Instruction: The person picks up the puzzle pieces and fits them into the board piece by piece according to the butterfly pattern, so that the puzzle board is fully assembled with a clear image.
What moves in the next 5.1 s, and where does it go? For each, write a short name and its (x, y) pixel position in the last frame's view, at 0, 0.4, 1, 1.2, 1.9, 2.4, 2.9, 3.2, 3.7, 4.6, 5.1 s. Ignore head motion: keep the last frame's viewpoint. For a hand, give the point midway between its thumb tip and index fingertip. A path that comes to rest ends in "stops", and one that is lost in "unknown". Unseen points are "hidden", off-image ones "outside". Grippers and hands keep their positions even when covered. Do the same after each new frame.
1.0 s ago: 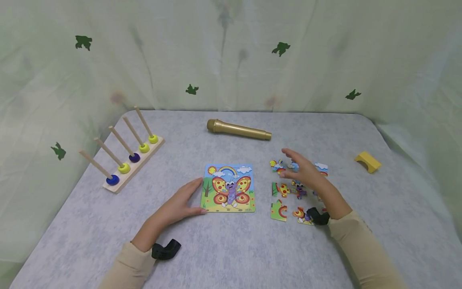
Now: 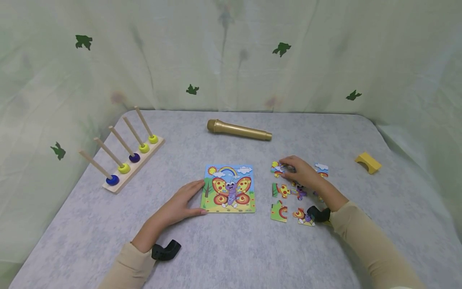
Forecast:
sun corner puzzle piece: (277, 169) (274, 165) (224, 170) (220, 174) (216, 172) stops
right hand: (273, 167) (268, 165) (220, 173) (216, 177) (212, 176) (211, 174) (213, 173) (233, 159) (284, 151) (295, 159) (294, 162)

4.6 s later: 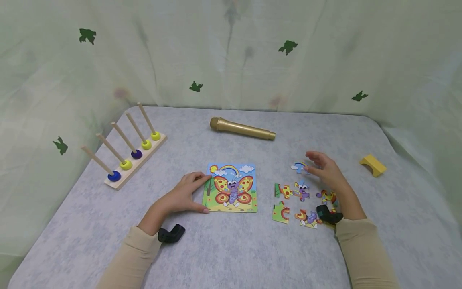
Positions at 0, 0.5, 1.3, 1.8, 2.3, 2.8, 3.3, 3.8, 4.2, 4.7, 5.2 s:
rainbow puzzle piece: (299, 168) (299, 168) (300, 167) (300, 167) (301, 160) (268, 156) (228, 172) stops
right hand: (298, 160) (297, 163) (296, 166) (296, 167) (295, 160) (263, 158) (225, 171) stops

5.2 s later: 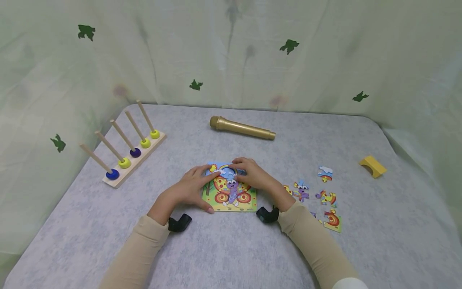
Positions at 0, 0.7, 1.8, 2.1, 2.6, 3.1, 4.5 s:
cloud corner puzzle piece: (326, 173) (326, 173) (326, 173) (326, 173) (326, 173) (327, 174) (246, 173)
right hand: (224, 171) (259, 155) (318, 165) (317, 169) (316, 171) (317, 172) (237, 173)

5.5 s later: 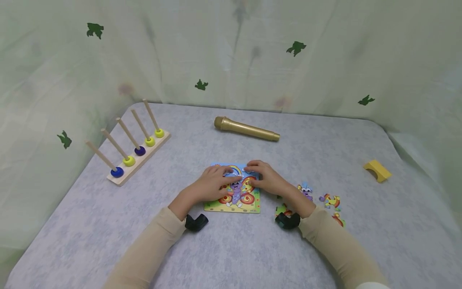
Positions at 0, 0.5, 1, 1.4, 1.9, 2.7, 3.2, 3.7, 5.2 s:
tree and wing puzzle piece: (286, 193) (286, 193) (286, 193) (286, 193) (286, 193) (286, 193) (286, 193) (288, 192) (219, 186)
left hand: (228, 183) (226, 183) (207, 189) unknown
right hand: (239, 175) (239, 175) (238, 176) (248, 166) (274, 177) (280, 191) (279, 193) (279, 191) (214, 186)

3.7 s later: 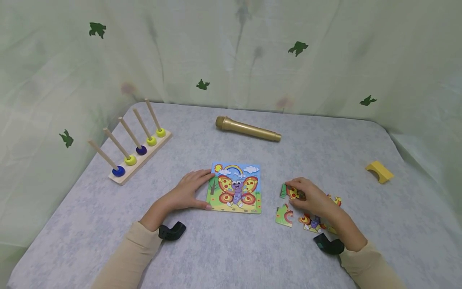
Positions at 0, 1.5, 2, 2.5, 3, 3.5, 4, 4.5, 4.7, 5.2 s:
tree and wing puzzle piece: (289, 192) (220, 185) stops
right hand: (280, 192) (215, 186) (217, 186) (216, 185) (216, 185) (216, 184) (246, 176) (295, 181) (298, 183) (299, 187)

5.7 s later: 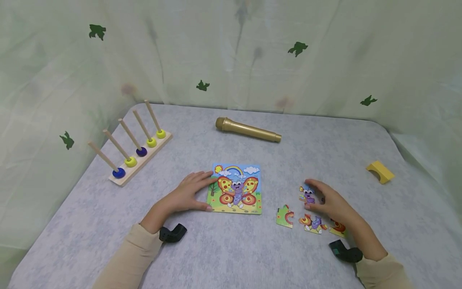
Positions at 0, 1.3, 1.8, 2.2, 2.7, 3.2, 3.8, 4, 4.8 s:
butterfly face puzzle piece: (308, 195) (242, 188) (237, 187) stops
left hand: (209, 193) (209, 193) (210, 195) (218, 199) unknown
right hand: (297, 193) (233, 189) (225, 188) (224, 189) (226, 186) (234, 180) (309, 180) (320, 183) (322, 194)

